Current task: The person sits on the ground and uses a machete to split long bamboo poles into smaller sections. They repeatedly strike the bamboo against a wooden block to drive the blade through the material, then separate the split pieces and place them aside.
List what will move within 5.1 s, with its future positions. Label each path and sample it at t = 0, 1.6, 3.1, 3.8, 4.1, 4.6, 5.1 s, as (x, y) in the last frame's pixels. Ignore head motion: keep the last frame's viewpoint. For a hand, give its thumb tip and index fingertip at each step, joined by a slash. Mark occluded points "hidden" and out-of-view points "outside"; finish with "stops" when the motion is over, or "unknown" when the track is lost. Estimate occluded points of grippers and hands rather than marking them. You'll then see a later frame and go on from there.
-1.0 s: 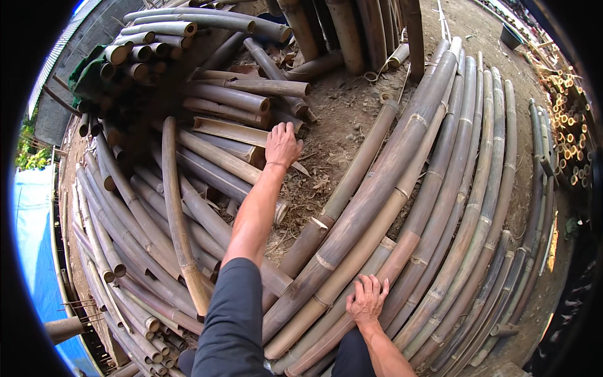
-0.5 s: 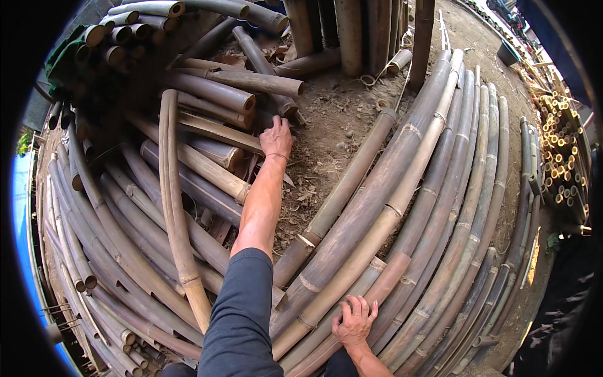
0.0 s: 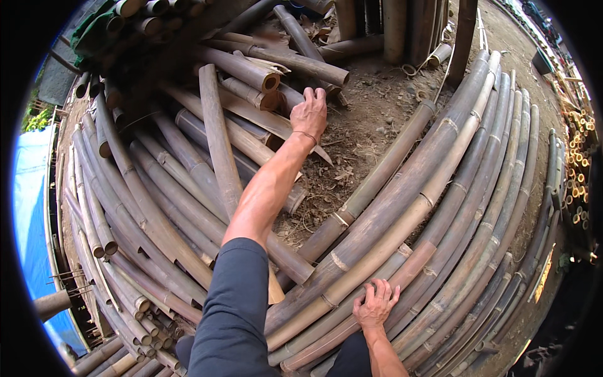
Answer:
split brown bamboo length: (278, 87) (245, 368) outside outside outside outside outside
left hand: (315, 109)/(314, 98) outside outside unknown
right hand: (364, 298)/(367, 287) outside outside outside outside outside outside

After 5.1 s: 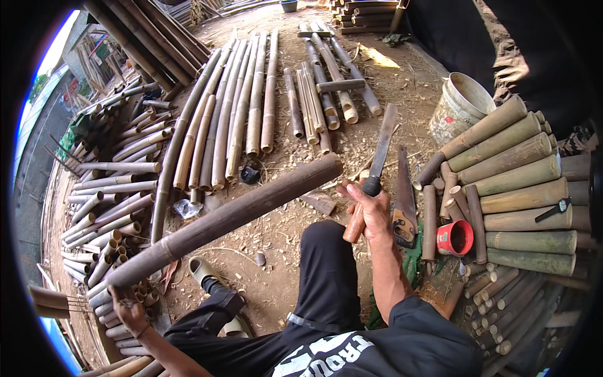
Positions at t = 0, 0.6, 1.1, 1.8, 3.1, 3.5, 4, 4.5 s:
split brown bamboo length: (226, 220) (271, 235) (277, 228) (253, 236) (179, 228) (166, 210) (162, 173) (143, 204)
machete with wooden handle: (375, 174) (385, 188) (396, 187) (372, 193) (343, 217) stops
left hand: (114, 288)/(114, 278) (166, 275)/(168, 273) (168, 262)/(173, 258) (172, 258)/(178, 254) (111, 196)/(99, 180) (104, 164)/(115, 166) (153, 164)/(150, 169) (128, 200)/(129, 207)
right hand: (352, 189)/(358, 182) (365, 197)/(372, 186) (387, 191)/(386, 185) (363, 190)/(368, 190) (415, 312)/(424, 302) (367, 270)/(378, 250) (284, 251)/(286, 237) (371, 264)/(377, 249)

